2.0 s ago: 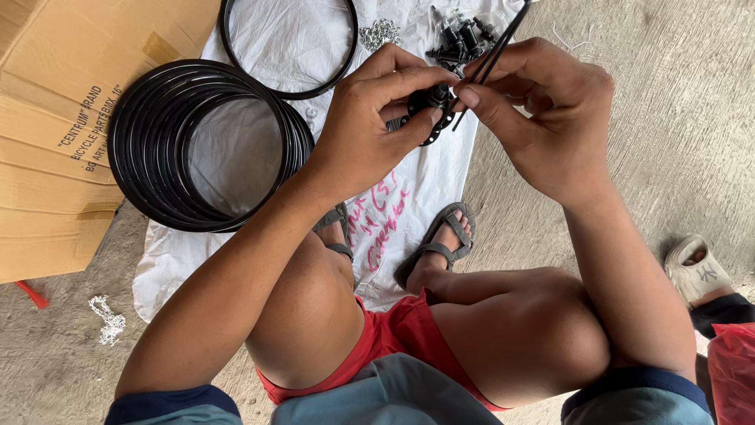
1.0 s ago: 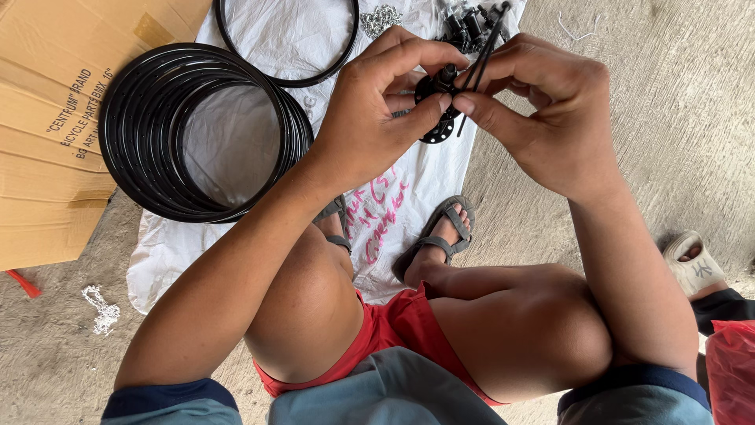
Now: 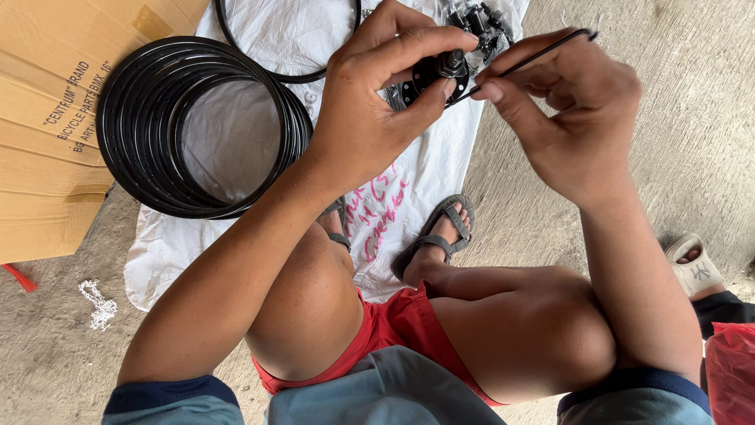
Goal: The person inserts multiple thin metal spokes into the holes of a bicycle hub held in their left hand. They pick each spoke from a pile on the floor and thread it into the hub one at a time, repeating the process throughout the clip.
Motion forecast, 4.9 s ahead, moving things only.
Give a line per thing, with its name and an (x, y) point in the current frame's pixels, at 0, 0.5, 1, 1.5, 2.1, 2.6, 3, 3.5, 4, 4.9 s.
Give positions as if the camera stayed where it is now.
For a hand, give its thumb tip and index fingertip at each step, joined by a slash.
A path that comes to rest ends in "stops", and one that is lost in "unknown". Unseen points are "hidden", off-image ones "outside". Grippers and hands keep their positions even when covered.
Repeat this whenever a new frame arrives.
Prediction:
black bicycle hub: (439, 76) (438, 72) (428, 84) (427, 121) (409, 109) (430, 94) (436, 96) (452, 114) (460, 122) (459, 127)
small bunch of black spokes: (521, 64) (506, 68) hidden hidden hidden hidden hidden hidden hidden hidden
small bunch of black spokes: hidden hidden hidden hidden hidden (470, 120) (599, 76) (540, 100) (538, 100) (531, 116)
left hand: (448, 86)/(464, 53) (445, 79)/(462, 42) (439, 93)/(459, 57) (424, 129)/(444, 104) (407, 116)/(422, 104) (429, 101)/(440, 91) (438, 99)/(457, 77) (455, 120)/(474, 89) (460, 129)/(479, 99) (460, 133)/(479, 106)
right hand: (485, 78)/(497, 67) (469, 95)/(480, 84) (488, 104)/(488, 78) (370, 152)/(369, 143) (397, 141)/(396, 133) (468, 125)/(456, 115) (572, 104)/(576, 89) (517, 105)/(532, 98) (521, 109)/(531, 100) (500, 126)/(525, 104)

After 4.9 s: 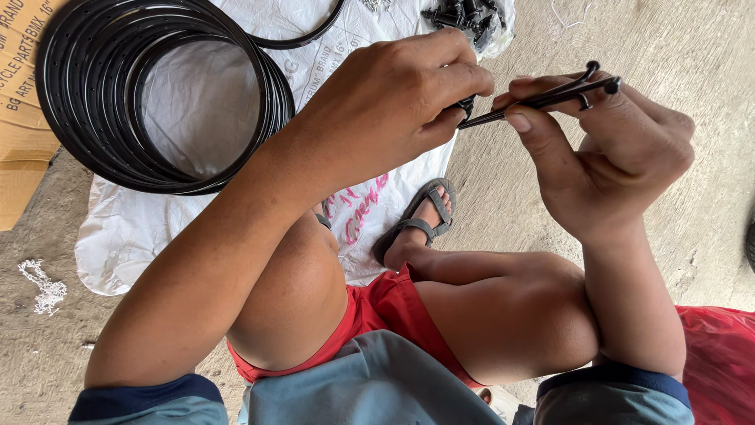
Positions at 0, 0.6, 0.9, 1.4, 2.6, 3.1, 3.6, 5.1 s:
black bicycle hub: (461, 107) (460, 114) (459, 114) (460, 122) (453, 137) (453, 135) (436, 125) (412, 138)
small bunch of black spokes: (539, 100) (527, 104) (529, 99) (513, 116) (553, 101) (547, 99) (496, 109) hidden
left hand: (461, 113)/(485, 86) (460, 119)/(487, 95) (458, 118)/(487, 98) (459, 129)/(479, 108) (450, 141)/(472, 125) (450, 142)/(472, 128) (442, 139)/(448, 130) (417, 143)/(422, 134)
right hand: (506, 108)/(534, 87) (502, 109)/(521, 96) (506, 107)/(524, 91) (486, 125)/(502, 111) (525, 101)/(545, 63) (534, 101)/(545, 73) (476, 129)/(482, 110) (364, 124)/(358, 107)

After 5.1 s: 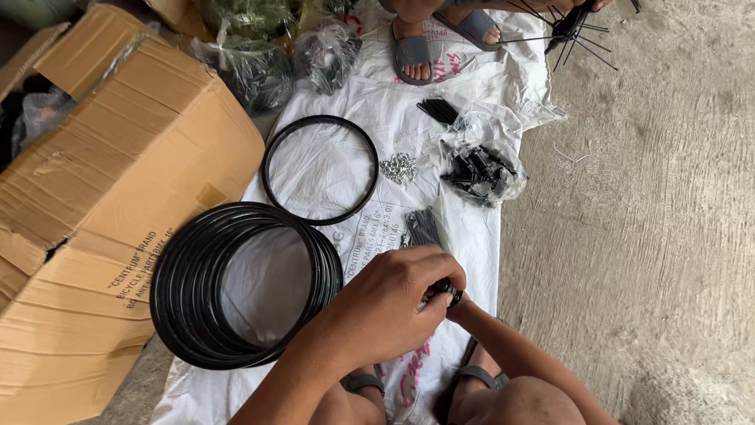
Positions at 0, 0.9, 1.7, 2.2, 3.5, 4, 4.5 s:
black bicycle hub: (442, 293) (440, 269) (452, 267) (456, 260) (460, 272) (465, 282) (465, 285)
small bunch of black spokes: hidden (533, 240) (513, 255) (518, 256) (509, 269) (516, 278) (515, 271)
left hand: (447, 298)/(451, 288) (443, 270)/(454, 251) (460, 273)/(475, 219) (462, 265)/(474, 209) (470, 276)/(486, 221) (475, 287)/(497, 229) (469, 293)/(501, 217)
right hand: (406, 274)/(399, 259) (547, 221)/(544, 228) (509, 242)/(529, 248) (517, 239)/(541, 253) (492, 258)/(513, 250) (494, 275)/(520, 261) (500, 261)/(511, 252)

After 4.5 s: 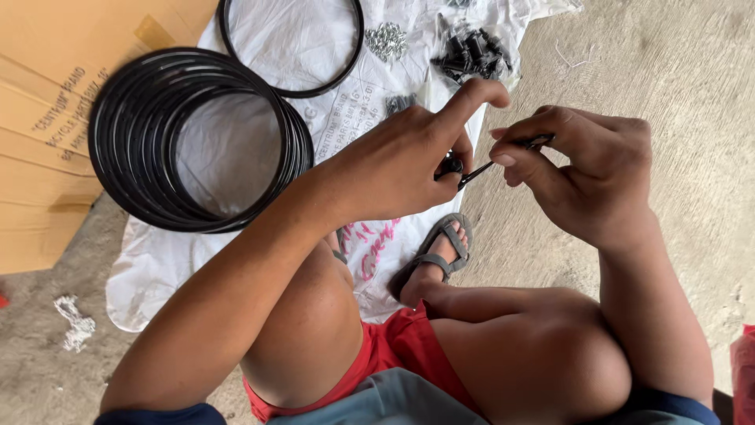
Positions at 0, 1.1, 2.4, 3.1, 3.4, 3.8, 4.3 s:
black bicycle hub: (449, 168) (446, 158) (396, 168) (390, 172) (396, 171) (393, 168) (389, 160)
left hand: (451, 178)/(505, 96) (451, 178)/(501, 61) (385, 173)/(417, 123) (379, 175)/(407, 131) (388, 174)/(418, 129) (384, 168)/(416, 123) (382, 167)/(414, 112)
right hand: (492, 145)/(505, 137) (468, 175)/(470, 154) (383, 175)/(382, 171) (376, 177)/(367, 163) (371, 178)/(372, 170) (375, 177)/(362, 167) (379, 183)/(375, 178)

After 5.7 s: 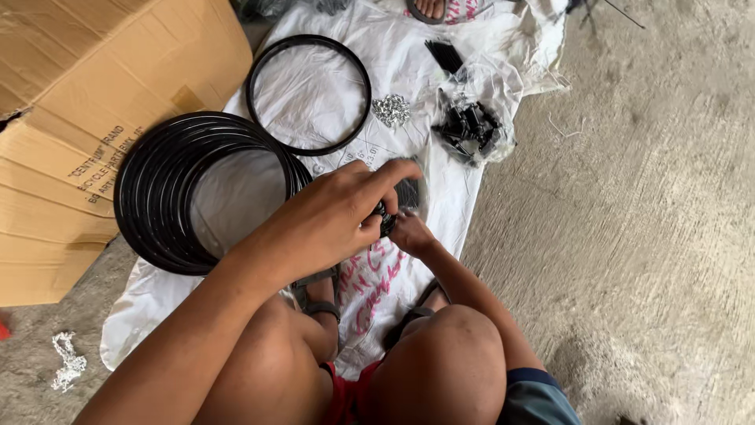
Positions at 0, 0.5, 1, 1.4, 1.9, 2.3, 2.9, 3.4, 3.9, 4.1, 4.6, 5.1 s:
black bicycle hub: (383, 218) (373, 196) (405, 201) (414, 207) (419, 219) (421, 220) (416, 220) (417, 223) (408, 220) (409, 223) (389, 204) (377, 209)
small bunch of black spokes: hidden (426, 208) (476, 174) (463, 202) (481, 208) (465, 215) (463, 203) (444, 213) hidden hidden hidden hidden
left hand: (373, 222)/(413, 174) (369, 197)/(405, 146) (399, 200)/(442, 142) (411, 206)/(460, 148) (406, 217)/(473, 156) (409, 217)/(477, 155) (410, 223)/(469, 151) (410, 224)/(471, 151) (399, 218)/(461, 156) (399, 230)/(455, 166) (382, 210)/(433, 140) (376, 218)/(415, 145)
right hand: (390, 230)/(386, 227) (452, 199)/(450, 196) (496, 179)/(501, 167) (467, 208)/(469, 197) (491, 206)/(496, 195) (467, 220)/(474, 209) (481, 194)/(486, 176) (448, 211)/(447, 190) (439, 209)/(435, 193) (400, 247)/(413, 226) (409, 233)/(412, 226) (387, 227)/(407, 205)

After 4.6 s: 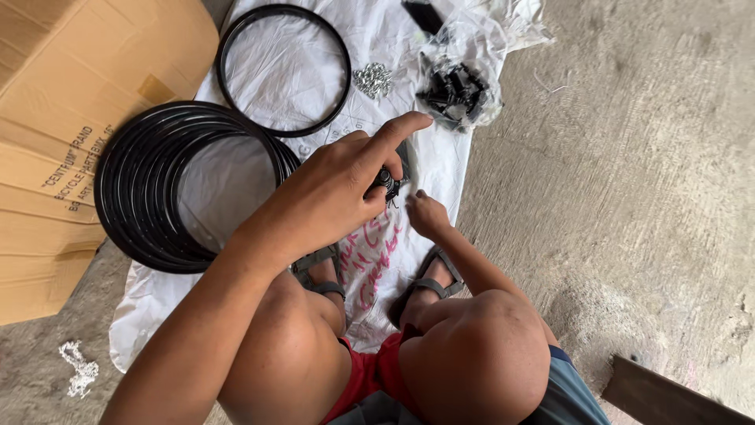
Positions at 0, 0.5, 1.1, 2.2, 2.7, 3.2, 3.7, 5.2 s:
black bicycle hub: (386, 183) (374, 190) (352, 183) (378, 180) (378, 168) (384, 175) (381, 177) (370, 189)
single black spoke: hidden hidden hidden (430, 164) (562, 171) (434, 130) (476, 134) hidden
left hand: (378, 189)/(426, 113) (373, 198)/(407, 120) (350, 192)/(375, 112) (366, 177)/(420, 108) (363, 165)/(417, 87) (372, 171)/(431, 98) (367, 171)/(424, 97) (355, 193)/(409, 120)
right hand: (402, 204)/(404, 197) (380, 201)/(397, 177) (374, 196)/(380, 195) (446, 170)/(440, 166) (566, 71)/(562, 56) (438, 156)/(419, 142) (421, 168)/(420, 168) (374, 210)/(374, 204)

